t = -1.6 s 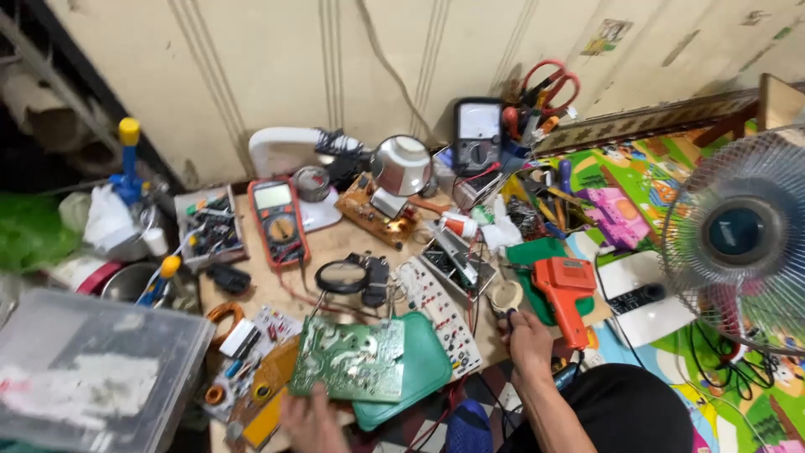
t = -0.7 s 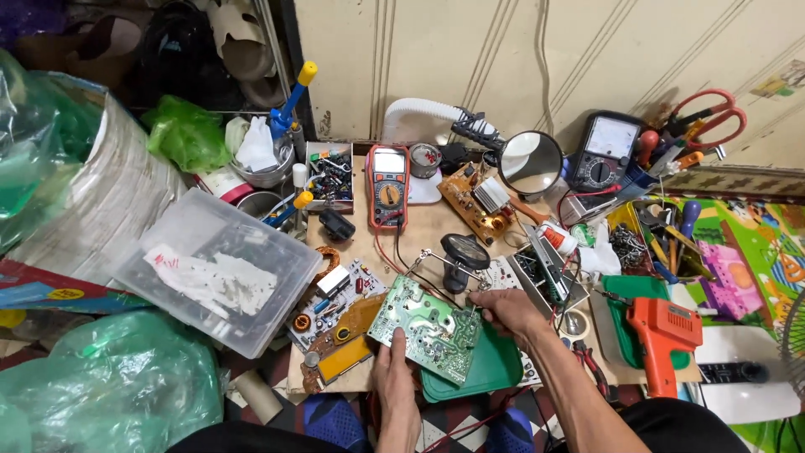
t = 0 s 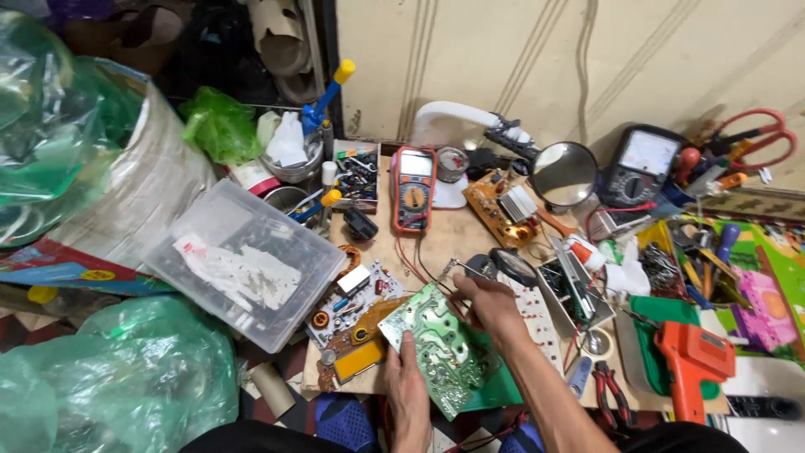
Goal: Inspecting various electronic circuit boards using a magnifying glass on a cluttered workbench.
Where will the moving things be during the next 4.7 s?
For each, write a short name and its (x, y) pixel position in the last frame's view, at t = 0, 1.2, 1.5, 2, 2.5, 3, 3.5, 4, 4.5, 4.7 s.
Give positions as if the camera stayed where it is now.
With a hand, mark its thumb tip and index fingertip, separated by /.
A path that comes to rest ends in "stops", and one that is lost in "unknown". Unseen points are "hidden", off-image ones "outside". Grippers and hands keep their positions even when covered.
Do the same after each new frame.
rectangular circuit board, brown top and green underside: (440, 349) (441, 355) (442, 357) (443, 357) (444, 359) (441, 359) (440, 362) (455, 353) (441, 364) (435, 374)
left hand: (404, 338)/(408, 338) (405, 348)/(415, 344) (402, 351)/(409, 345) (404, 351)/(413, 344) (403, 353)/(411, 343) (414, 348)/(405, 341) (396, 345)/(398, 339) (457, 343)/(432, 345) (404, 349)/(411, 345) (400, 361)/(403, 349)
right hand: (461, 278)/(454, 297) (435, 275)/(437, 290) (434, 279)/(435, 293) (434, 276)/(432, 284) (432, 278)/(432, 287) (431, 279)/(433, 293) (434, 279)/(431, 289) (428, 284)/(428, 296) (430, 278)/(428, 288) (427, 278)/(424, 292)

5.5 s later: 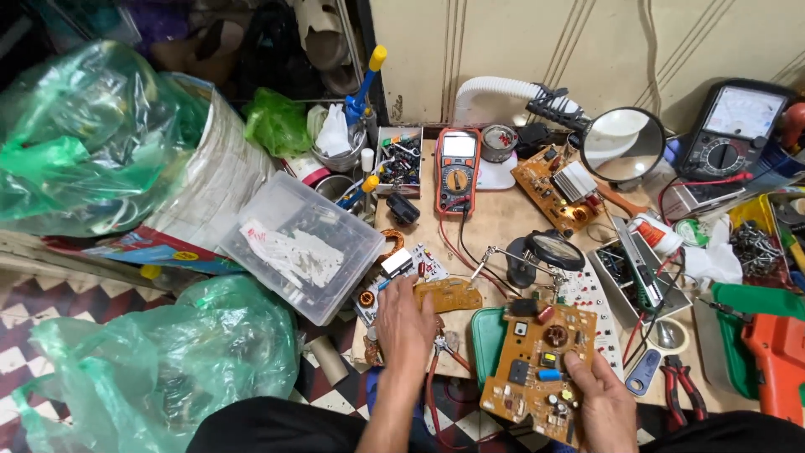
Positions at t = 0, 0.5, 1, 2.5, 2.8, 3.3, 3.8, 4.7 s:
rectangular circuit board, brown top and green underside: (543, 367) (552, 373) (545, 372) (550, 363) (525, 351) (523, 349) (497, 345) (499, 350)
curved orange circuit board: (443, 296) (419, 283) (290, 223) stops
left hand: (428, 298)/(414, 278) (406, 306)/(400, 303) (264, 251)/(248, 227) (396, 363)/(384, 322) (263, 339)/(265, 305) (459, 345)/(473, 338) (445, 339)/(458, 330) (477, 360)/(464, 335)
right hand: (575, 361)/(566, 346) (585, 374)/(579, 368) (581, 373)/(578, 369) (583, 390)/(586, 391) (547, 379)/(554, 377) (544, 381)/(554, 375) (524, 377)/(531, 373) (528, 379)/(534, 369)

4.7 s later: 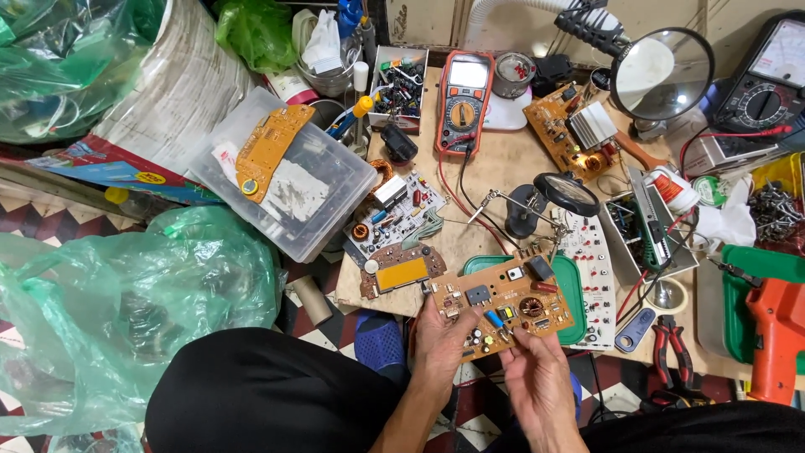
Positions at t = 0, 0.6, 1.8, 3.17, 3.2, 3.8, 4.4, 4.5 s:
left hand: (476, 315)/(464, 288) (484, 318)/(437, 289) (489, 319)/(458, 300) (440, 300)/(454, 297) (439, 300)/(455, 296) (445, 298)/(452, 295) (451, 296)/(452, 292) (452, 296)/(459, 294)
right hand: (526, 337)/(533, 327) (525, 337)/(533, 327) (527, 340)/(534, 315) (543, 337)/(529, 329) (544, 338)/(528, 330) (527, 346)/(527, 331) (528, 341)/(518, 345) (532, 337)/(524, 343)

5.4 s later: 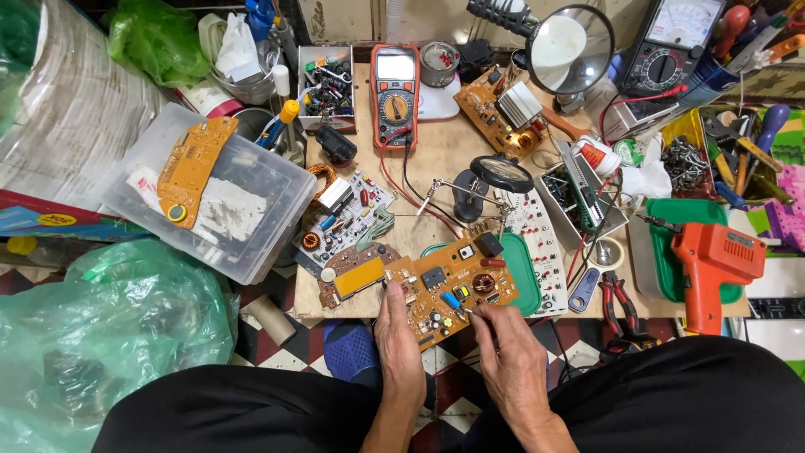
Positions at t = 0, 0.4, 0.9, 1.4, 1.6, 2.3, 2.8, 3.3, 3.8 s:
left hand: (389, 291)/(405, 282) (391, 291)/(403, 286) (388, 296)/(418, 286) (395, 297)/(429, 293) (397, 303)/(419, 298) (394, 310)/(418, 298) (393, 312)/(417, 300) (392, 312)/(417, 297) (390, 314)/(407, 301)
right hand: (475, 322)/(477, 311) (489, 321)/(488, 310) (468, 327)/(473, 320) (476, 325)/(467, 326) (474, 329)/(477, 329) (494, 323)/(487, 306) (477, 340)/(465, 305) (472, 355)/(468, 318) (472, 358)/(470, 317)

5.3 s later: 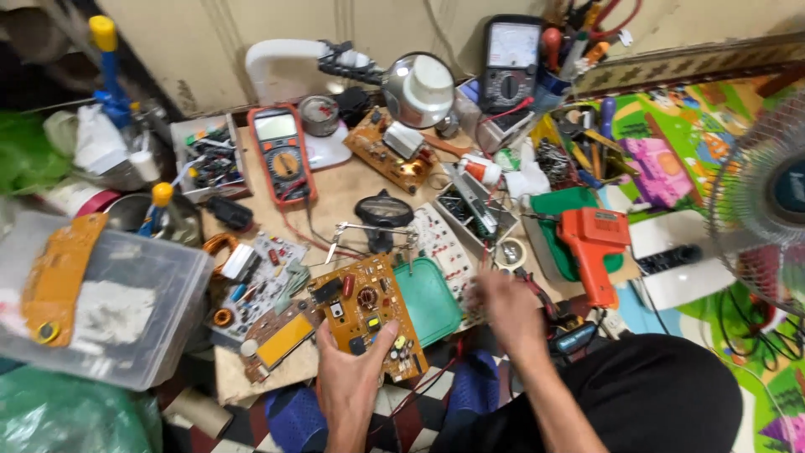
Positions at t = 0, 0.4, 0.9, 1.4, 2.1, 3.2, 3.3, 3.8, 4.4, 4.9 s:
rectangular circuit board, brown top and green underside: (369, 317) (357, 309) (360, 311) (361, 308) (355, 309) stops
handheld magnifying glass with cream rim and blue handle: (507, 258) (509, 259) (522, 255) (464, 285) (402, 333) stops
left hand: (396, 325)/(327, 323) (378, 313)/(314, 318) (381, 314)/(317, 317) (382, 314)/(314, 312) (378, 320)/(316, 312) stops
right hand: (486, 277)/(473, 292) (498, 266)/(520, 265) (522, 259)/(543, 245) (477, 283)/(460, 291) (410, 336)/(400, 330) (405, 337)/(395, 328) stops

